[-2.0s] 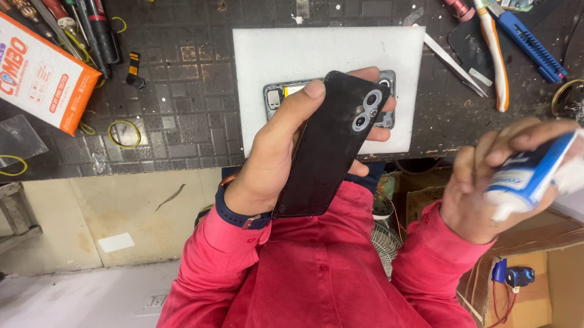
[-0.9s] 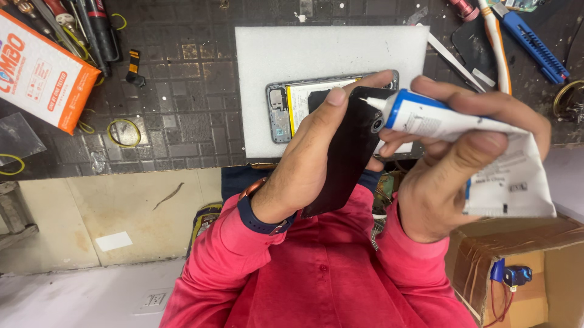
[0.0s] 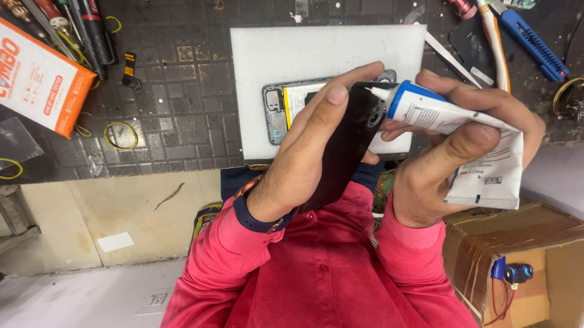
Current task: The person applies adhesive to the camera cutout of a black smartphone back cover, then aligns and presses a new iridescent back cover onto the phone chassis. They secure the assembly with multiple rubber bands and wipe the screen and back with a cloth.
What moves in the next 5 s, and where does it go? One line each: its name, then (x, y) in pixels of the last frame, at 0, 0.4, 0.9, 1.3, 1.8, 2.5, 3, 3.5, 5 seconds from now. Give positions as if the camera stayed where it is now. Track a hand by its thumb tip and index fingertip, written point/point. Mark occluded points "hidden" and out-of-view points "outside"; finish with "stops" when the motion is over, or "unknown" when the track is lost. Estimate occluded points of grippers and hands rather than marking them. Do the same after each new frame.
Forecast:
white and blue adhesive tube: (456, 129) (455, 124) (463, 121) (467, 119) (471, 113) (479, 111) (463, 120) (458, 121) (440, 127)
left hand: (332, 89)/(379, 68) (332, 85)/(378, 64) (327, 82)/(377, 61) (323, 81)/(373, 58) (322, 82)/(368, 59) (316, 81)/(364, 55) (323, 87)/(368, 63) (335, 87)/(377, 68) (335, 79)/(393, 76)
right hand: (487, 127)/(474, 104) (486, 125)/(473, 99) (489, 119)/(483, 94) (493, 114)/(486, 89) (503, 117)/(493, 86) (512, 113)/(503, 82) (499, 120)/(495, 84) (499, 129)/(498, 91) (464, 132)/(448, 106)

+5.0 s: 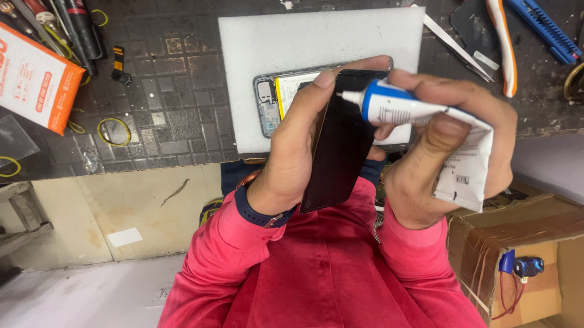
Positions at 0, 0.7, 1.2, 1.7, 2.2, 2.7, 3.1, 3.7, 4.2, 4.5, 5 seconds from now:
phone back cover, black inside and iridescent outside: (340, 143) (283, 131) (178, 124) (189, 113) (292, 168) (303, 177) (302, 182) (319, 206) (204, 163) (159, 87) (211, 97)
white and blue adhesive tube: (431, 118) (516, 94) (493, 62) (466, 44) (463, 48) (463, 48) (463, 48) (463, 48) (463, 48) (463, 48) (478, 37)
left hand: (321, 70)/(385, 66) (213, 68)/(304, 40) (59, 98)/(167, 48) (107, 162)/(162, 54) (340, 230)/(296, 104) (327, 183)/(326, 173) (331, 204)/(330, 162) (338, 244)/(320, 161) (197, 134)/(212, 102) (108, 150)/(169, 32) (209, 161)/(209, 18)
right hand: (452, 123)/(440, 96) (557, 81)/(517, 96) (481, 70)/(506, 56) (409, 111)/(471, 70) (354, 220)/(414, 112) (334, 224)/(360, 139) (336, 221)/(350, 147) (358, 240)/(367, 173) (432, 192)/(479, 146) (467, 118)/(533, 87) (466, 84)/(504, 75)

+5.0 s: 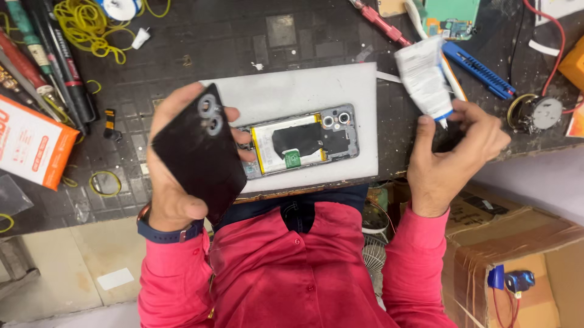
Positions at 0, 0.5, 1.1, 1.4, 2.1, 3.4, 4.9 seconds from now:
phone back cover, black inside and iridescent outside: (201, 151) (208, 184) (204, 185) (201, 183) (203, 183) (303, 139) (302, 138)
white and blue adhesive tube: (424, 80) (448, 75) (431, 93) (416, 82) (427, 78) stops
left hand: (201, 209)/(196, 84) (167, 252)/(233, 112) (162, 253)/(233, 114) (162, 254)/(230, 119) (163, 257)/(221, 123) (327, 177)/(334, 124) (332, 170)/(335, 123)
right hand: (422, 117)/(451, 108) (429, 120)/(459, 125) (441, 136)/(465, 137) (421, 129)/(449, 135) (459, 136)/(471, 134) (462, 140)/(463, 138) (357, 150)/(370, 121)

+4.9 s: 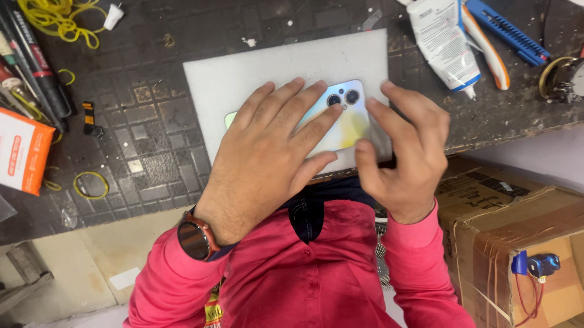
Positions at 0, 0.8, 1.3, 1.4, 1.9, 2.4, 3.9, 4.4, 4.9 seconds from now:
phone back cover, black inside and iridescent outside: (299, 123) (300, 129) (295, 127) (294, 128) (294, 128) (299, 128) (322, 137) (301, 93) (252, 104)
smartphone chassis with screen: hidden (300, 131) (296, 128) (295, 129) (296, 129) (300, 129) (321, 122) (306, 94) (269, 102)
white foam pad: (294, 109) (294, 109) (294, 109) (294, 109) (294, 109) (294, 109) (300, 102) (308, 138) (263, 144)
left hand: (335, 157)/(336, 104) (304, 163)/(282, 103) (286, 164)/(263, 108) (285, 165)/(264, 109) (284, 160)/(259, 106) (285, 159)/(267, 95) (308, 146)/(289, 111) (258, 135)/(260, 97) (242, 143)/(272, 104)
right hand: (362, 133)/(375, 100) (332, 140)/(345, 95) (343, 137)/(317, 107) (343, 143)/(317, 109) (342, 144)/(317, 109) (341, 144)/(314, 106) (333, 158)/(384, 91) (379, 135)/(332, 83) (397, 218)/(324, 146)

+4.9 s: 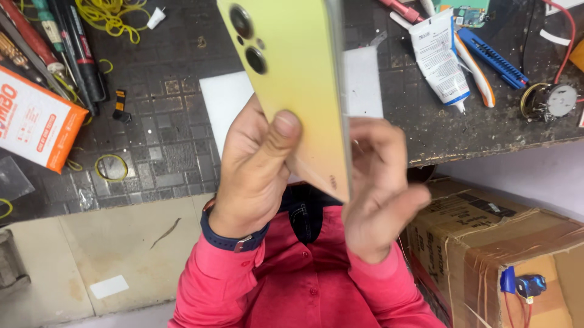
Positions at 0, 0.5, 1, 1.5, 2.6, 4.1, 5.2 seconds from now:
phone back cover, black inside and iridescent outside: (297, 87) (325, 122) hidden hidden hidden hidden hidden
smartphone chassis with screen: (308, 88) (333, 125) (317, 132) (370, 156) (383, 157) (310, 119) (329, 124)
white foam pad: (294, 118) (294, 118) (294, 118) (294, 118) (298, 164) (307, 117) (307, 117)
left hand: (288, 115)/(309, 92) (340, 146)/(310, 86) (304, 115)/(348, 81) (315, 160)/(281, 102) (352, 199)/(370, 141) (297, 76)/(344, 88) (309, 86)/(334, 76)
right hand: (416, 184)/(349, 132) (333, 179)/(354, 171) (311, 212)/(359, 182) (441, 200)/(447, 172) (406, 144)/(423, 125) (377, 35)/(362, 17) (130, 20)/(128, 23)

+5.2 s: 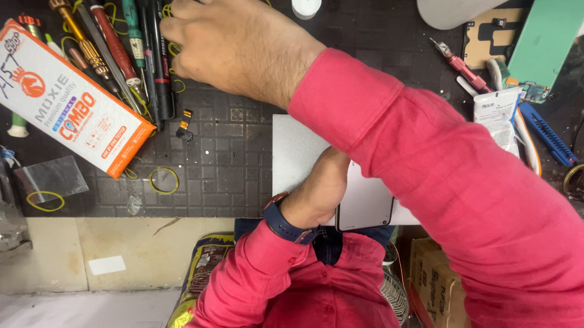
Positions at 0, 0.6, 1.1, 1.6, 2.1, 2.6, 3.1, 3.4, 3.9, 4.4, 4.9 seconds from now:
smartphone chassis with screen: (367, 178) (368, 180) (365, 163) (370, 171) (367, 170) (378, 171) (376, 173) (379, 186) (392, 203) (399, 209) (389, 193)
yellow rubber band: hidden hidden (421, 84) (414, 139) (424, 141) (433, 143) (457, 146) (453, 144) (428, 144) (466, 158) (439, 178)
left hand: (355, 140)/(379, 131) (356, 135)/(382, 122) (357, 124)/(404, 140) (367, 134)/(407, 155) (365, 134)/(413, 145) (375, 149)/(411, 140) (374, 144)/(419, 152) (386, 157)/(422, 177) (398, 187)/(432, 185) (408, 195)/(436, 196) (388, 171)/(423, 184)
right hand: (205, 61)/(201, 62) (179, 66)/(155, 45) (434, 101)/(436, 93) (414, 152)/(415, 148) (423, 150)/(424, 147) (441, 151)/(440, 149) (504, 130)/(496, 122) (463, 136)/(437, 106) (434, 153)/(401, 144) (503, 128)/(478, 147) (485, 187)/(488, 174)

